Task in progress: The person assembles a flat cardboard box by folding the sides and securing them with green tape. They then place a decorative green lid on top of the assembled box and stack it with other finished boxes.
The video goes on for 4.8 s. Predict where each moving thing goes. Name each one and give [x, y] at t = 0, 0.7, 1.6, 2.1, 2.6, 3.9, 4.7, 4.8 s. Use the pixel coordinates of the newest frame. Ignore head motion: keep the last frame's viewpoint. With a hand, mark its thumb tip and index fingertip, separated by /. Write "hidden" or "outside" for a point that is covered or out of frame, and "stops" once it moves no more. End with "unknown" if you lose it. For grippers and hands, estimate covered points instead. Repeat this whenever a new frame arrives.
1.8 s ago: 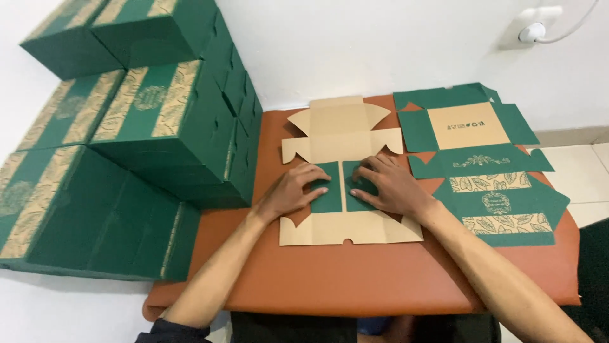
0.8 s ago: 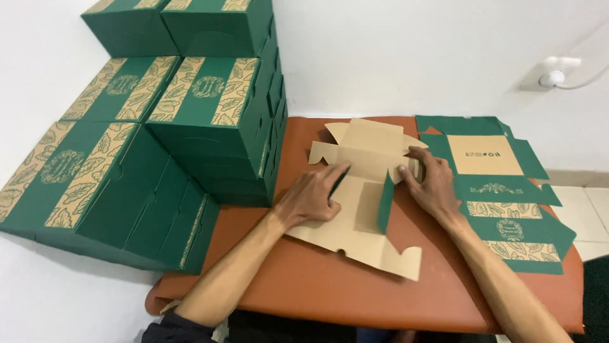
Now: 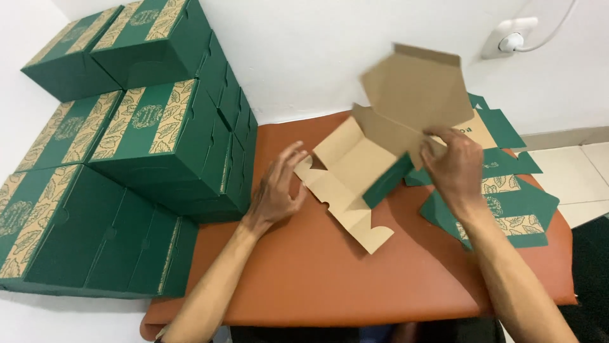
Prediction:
green and kraft folding cardboard box: [371, 162] [364, 164] [352, 168] [343, 173] [336, 163] stops
left hand: [301, 181]/[308, 150] [335, 217]/[338, 212] [336, 198]/[335, 191] [341, 206]/[338, 200] [324, 189]/[325, 182] [331, 197]/[331, 188] [338, 201]/[339, 191] [337, 201]/[338, 191]
right hand: [427, 143]/[424, 132] [378, 181]/[380, 179] [353, 195]/[357, 192] [354, 204]/[348, 199] [403, 172]/[378, 164] [362, 188]/[365, 182] [355, 203]/[363, 195] [354, 203]/[361, 193]

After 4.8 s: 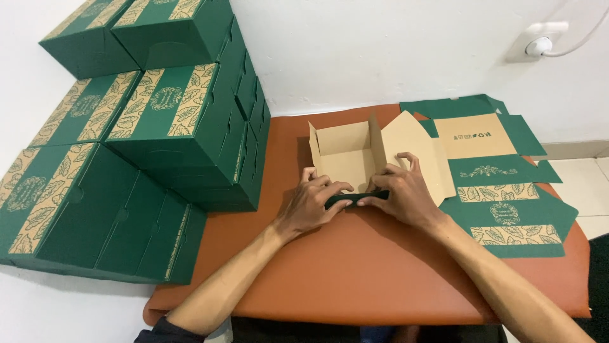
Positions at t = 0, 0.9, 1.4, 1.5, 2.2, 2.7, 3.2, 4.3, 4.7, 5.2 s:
left hand: [347, 200]/[350, 189] [329, 182]/[340, 169] [302, 188]/[326, 182] [312, 195]/[325, 189] [339, 198]/[334, 191] [347, 201]/[340, 193] [351, 208]/[350, 180] [336, 198]/[334, 193] [338, 185]/[335, 184] [343, 185]/[346, 173]
right hand: [364, 203]/[371, 193] [362, 192]/[364, 186] [387, 183]/[391, 167] [365, 216]/[365, 191] [361, 193]/[376, 197] [360, 195]/[378, 201] [357, 197]/[370, 188] [375, 173]/[381, 173] [366, 186]/[375, 177] [360, 190]/[362, 177]

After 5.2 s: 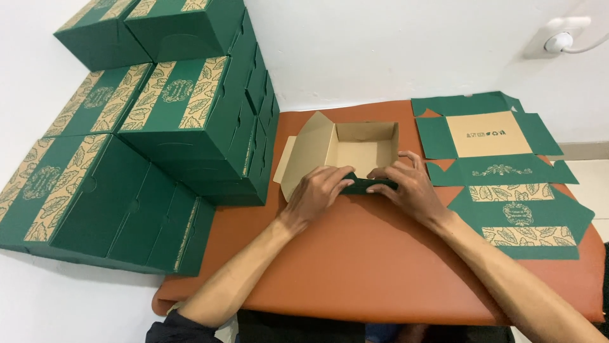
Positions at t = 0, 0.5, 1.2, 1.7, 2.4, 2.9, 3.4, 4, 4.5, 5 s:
green and kraft folding cardboard box: [360, 156] [360, 158] [359, 159] [360, 157] [359, 174] [358, 178] [360, 180] [365, 179] [363, 175] [365, 167]
left hand: [352, 182]/[355, 169] [353, 190]/[352, 184] [353, 191]/[356, 183] [365, 198]/[362, 169] [324, 181]/[332, 181] [328, 177]/[337, 178] [333, 178]/[341, 179] [332, 177]/[342, 178] [331, 176]/[345, 173] [320, 175]/[340, 170]
right hand: [369, 188]/[371, 174] [366, 189]/[369, 178] [368, 185]/[363, 176] [368, 184]/[364, 179] [400, 165]/[384, 158] [399, 169]/[389, 164] [393, 172]/[393, 165] [403, 168]/[400, 163] [403, 168]/[403, 161] [396, 145]/[408, 145]

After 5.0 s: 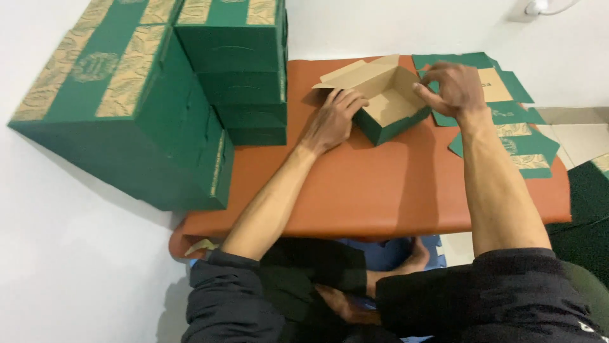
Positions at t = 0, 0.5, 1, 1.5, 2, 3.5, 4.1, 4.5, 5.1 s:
green and kraft folding cardboard box: [385, 105] [391, 111] [393, 114] [395, 115] [394, 110] [398, 106] [399, 103] stops
left hand: [344, 113]/[366, 105] [341, 116]/[366, 103] [352, 116]/[376, 99] [344, 113]/[376, 95] [347, 98]/[345, 71] [355, 89]/[355, 84] [362, 105]/[368, 80] [368, 104]/[369, 84] [367, 109]/[370, 85]
right hand: [415, 84]/[421, 87] [387, 98]/[427, 100] [400, 100]/[415, 94] [412, 100]/[432, 109] [420, 75]/[422, 62] [433, 83]/[443, 64] [435, 91]/[423, 83] [431, 96]/[423, 86] [424, 98]/[418, 89]

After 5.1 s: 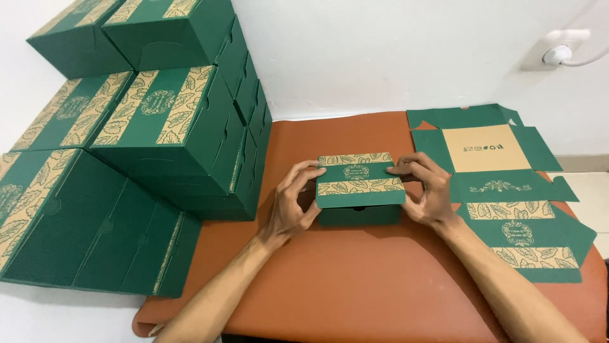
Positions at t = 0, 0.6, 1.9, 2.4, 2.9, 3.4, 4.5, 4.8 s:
green and kraft folding cardboard box: [359, 185] [351, 180] [348, 176] [348, 176] [349, 175] [348, 176] [356, 175] [345, 166]
left hand: [322, 197]/[327, 170] [329, 201]/[324, 162] [324, 190]/[324, 162] [339, 211]/[344, 173] [341, 212]/[327, 159] [339, 217]/[314, 150] [350, 225]/[316, 150] [347, 228]/[298, 153]
right hand: [393, 181]/[388, 170] [379, 195]/[371, 169] [364, 212]/[363, 180] [359, 200]/[352, 190] [363, 197]/[358, 190] [376, 181]/[365, 175] [407, 184]/[387, 151] [410, 181]/[405, 140]

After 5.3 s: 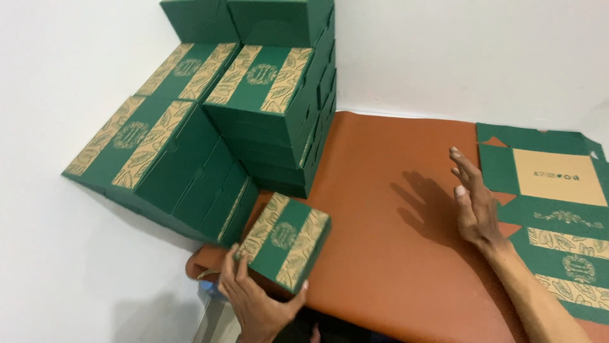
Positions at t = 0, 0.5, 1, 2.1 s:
green and kraft folding cardboard box: [284, 242] [265, 213] [263, 208] [264, 206]
flat green printed box blank: [563, 219] [563, 219] [563, 219] [533, 213]
left hand: [304, 281]/[247, 252] [294, 246]/[242, 233] [291, 233]/[299, 226] [415, 208]/[413, 183]
right hand: [460, 187]/[455, 155] [447, 186]/[444, 156] [433, 188]/[424, 169] [491, 168]/[489, 171]

